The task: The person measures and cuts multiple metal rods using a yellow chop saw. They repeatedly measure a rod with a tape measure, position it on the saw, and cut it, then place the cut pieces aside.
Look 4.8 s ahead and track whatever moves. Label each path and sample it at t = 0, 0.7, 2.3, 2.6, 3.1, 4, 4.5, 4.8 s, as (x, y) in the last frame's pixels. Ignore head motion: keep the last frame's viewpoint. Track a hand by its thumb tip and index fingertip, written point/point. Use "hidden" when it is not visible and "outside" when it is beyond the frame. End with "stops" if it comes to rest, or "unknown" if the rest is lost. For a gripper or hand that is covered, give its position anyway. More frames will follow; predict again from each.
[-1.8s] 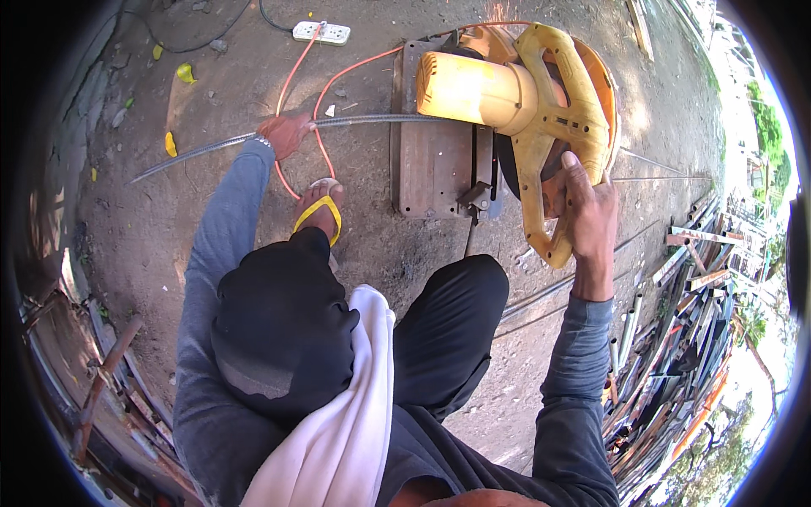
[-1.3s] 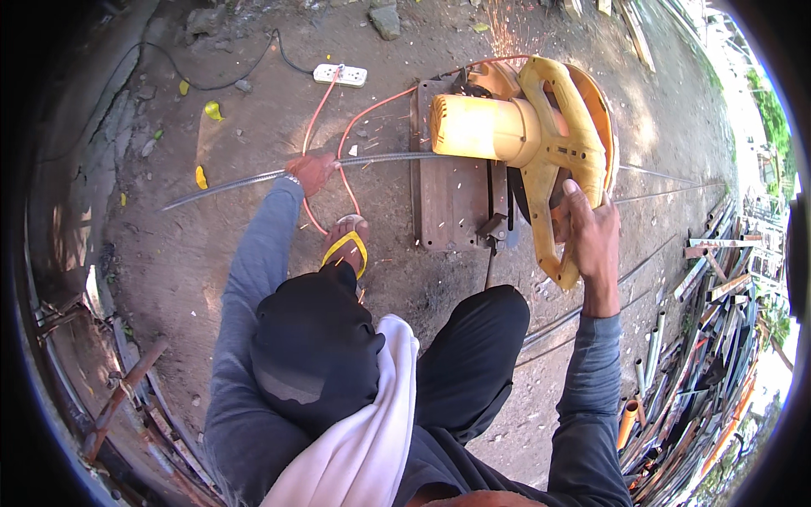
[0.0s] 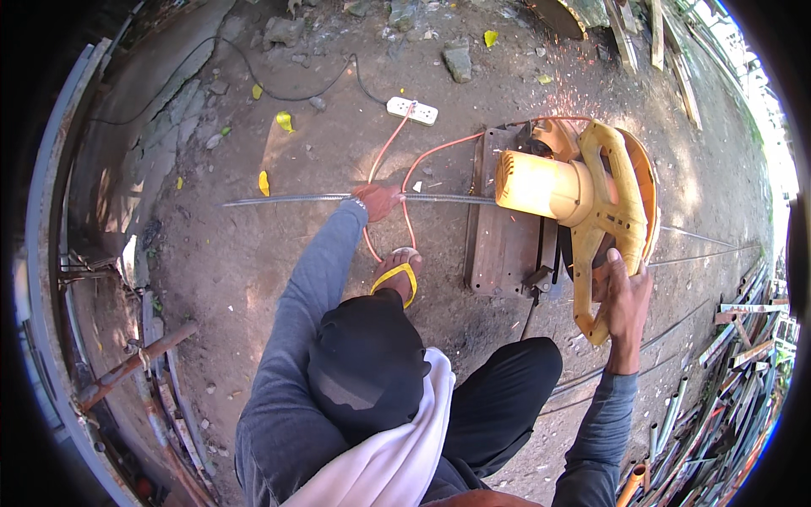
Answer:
ribbed steel rod: (380, 199) (381, 202) hidden hidden outside (320, 20) (234, 76) (212, 124)
ribbed steel rod: (380, 195) (381, 199) (717, 51) hidden (695, 473) (636, 363) (616, 370) (616, 370)
long ribbed steel rod: (691, 234) (691, 234) (691, 234) (691, 234) (691, 234) (691, 234) (691, 234) (669, 233)
left hand: (402, 198)/(393, 195) (400, 203)/(391, 200) (624, 95)/(571, 81) (746, 90)/(679, 46) outside (304, 64)/(294, 58) (228, 127)/(219, 118) (205, 172)/(197, 161)
right hand: (615, 250)/(610, 260) (609, 259)/(605, 266) (672, 131)/(624, 120) unknown

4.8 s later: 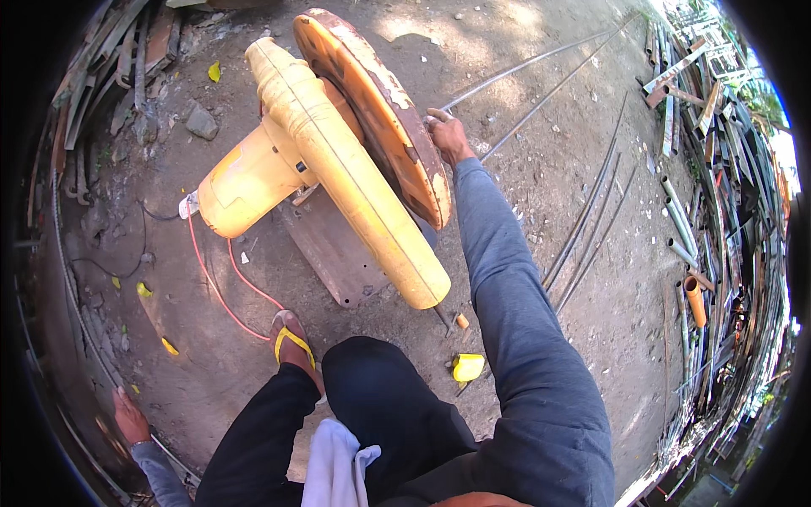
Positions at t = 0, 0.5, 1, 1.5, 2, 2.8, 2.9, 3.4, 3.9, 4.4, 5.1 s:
ribbed steel rod: (99, 355) (107, 349) (102, 348) (107, 339) (203, 341) (233, 357) (239, 353) (243, 352) (240, 325) stops
long ribbed steel rod: (507, 71) (517, 158) (454, 189) (341, 198) (341, 198) (255, 270) (265, 256) (239, 308) (258, 297) (254, 305) (247, 310)
left hand: (121, 390)/(115, 384) (121, 377)/(121, 376) (113, 362)/(112, 359) (118, 358)/(119, 356) (200, 373)/(199, 376) (249, 349)/(244, 338) (258, 342)/(254, 331) (254, 353)/(250, 339) (255, 330)/(251, 319) (257, 329)/(254, 320) (242, 330)/(235, 318)
right hand: (426, 116)/(426, 111) (485, 182)/(487, 184) (357, 272)/(360, 278) (209, 452)/(214, 449) (282, 395)/(278, 374) (266, 253)/(271, 252) (281, 239)/(287, 239) (218, 324)/(221, 322) (254, 297)/(260, 281) (254, 301)/(259, 288) (266, 304)/(252, 294)

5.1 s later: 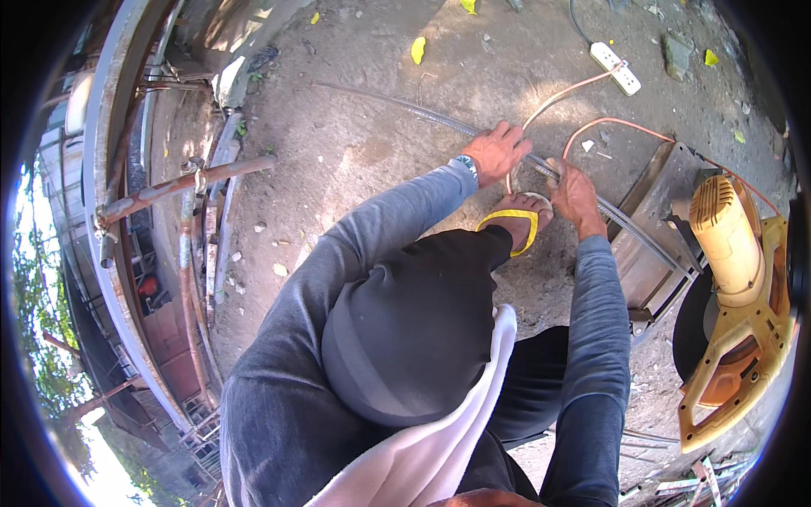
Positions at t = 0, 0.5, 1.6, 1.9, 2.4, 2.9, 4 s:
yellow chop saw: (729, 289) (729, 289) (729, 289) (729, 289) (736, 303) (735, 302) (715, 298)
ribbed steel rod: (513, 151) (509, 145) (549, 144) (560, 147) (564, 141) (563, 140) (548, 135)
long ribbed steel rod: (532, 156) (528, 148) (558, 147) (568, 150) (571, 143) (569, 141) (554, 136)
left hand: (515, 160)/(523, 146) (514, 151)/(519, 141) (537, 140)/(528, 129) (552, 144)/(541, 133) (563, 141)/(546, 131) (564, 138)/(548, 131) (532, 139)/(526, 132)
right hand: (551, 183)/(554, 161) (551, 174)/(551, 153) (558, 309)/(580, 261) (698, 482)/(731, 442) (762, 363)/(746, 358) (759, 359)/(738, 365) (732, 364)/(711, 374)

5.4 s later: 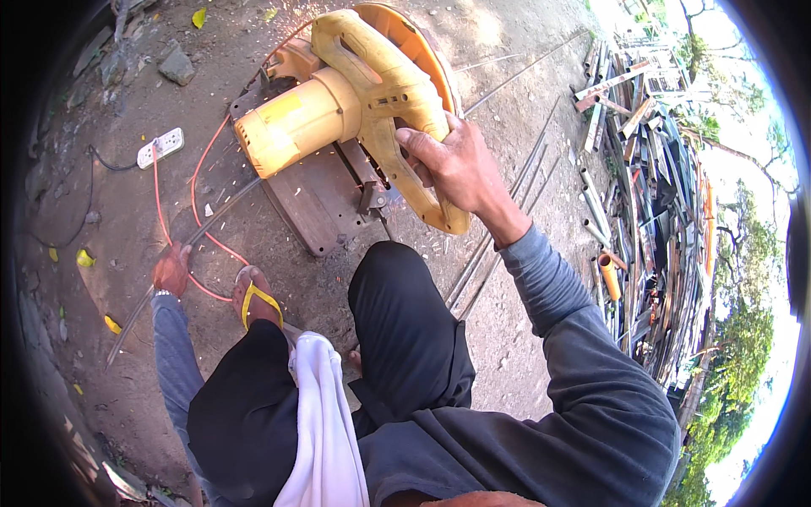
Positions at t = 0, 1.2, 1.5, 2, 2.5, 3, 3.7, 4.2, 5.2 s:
yellow chop saw: (355, 127) (359, 122) (356, 78) stops
ribbed steel rod: (196, 237) (198, 249) (198, 263) (209, 261) (172, 321) (131, 321) (39, 321) hidden (764, 305)
long ribbed steel rod: (199, 240) (201, 252) (200, 265) (213, 263) (175, 321) (138, 321) (45, 320) hidden (761, 296)
ribbed steel rod offcut: (485, 62) (485, 62) (485, 62) (485, 62) (478, 71) (524, 150) (548, 229) (524, 255) (527, 236)
left hand: (186, 248)/(178, 248) (191, 259)/(184, 264) (179, 297)/(175, 305) (194, 337)/(191, 345) (208, 361)/(206, 370) (195, 353)/(190, 362) (122, 398)/(123, 403) unknown
right hand: (408, 134)/(412, 136) (399, 139)/(408, 137) outside (432, 126)/(429, 128) (393, 92)/(386, 93) (487, 186)/(483, 198) (481, 275)/(473, 279) (486, 283)/(486, 287) (674, 321)/(689, 256)

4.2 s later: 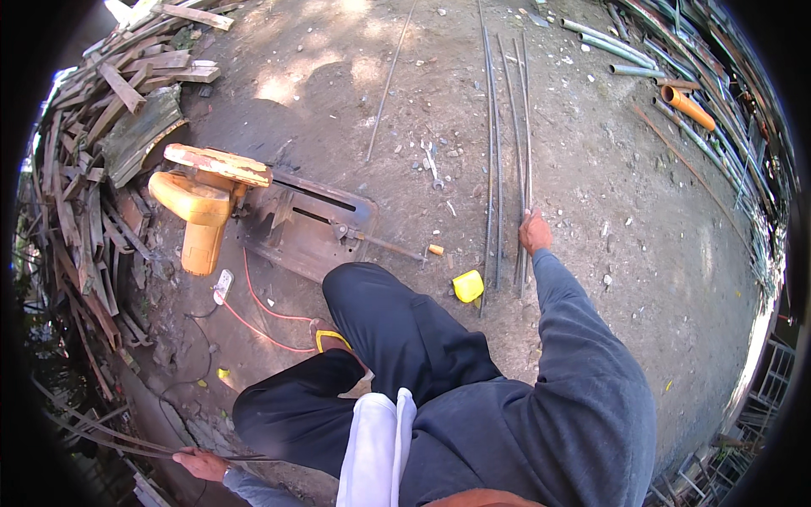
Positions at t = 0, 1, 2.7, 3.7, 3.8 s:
ribbed steel rod: (146, 452) (47, 276) (537, 183) (507, 174) (488, 165)
long ribbed steel rod: (146, 444) (52, 242) (545, 181) (516, 172) (496, 163)
ribbed steel rod offcut: (528, 165) (530, 140) stops
right hand: (527, 213)/(535, 214) (294, 290)/(271, 146) (530, 163)/(538, 167) (481, 181)/(488, 176) (468, 178)/(474, 172)

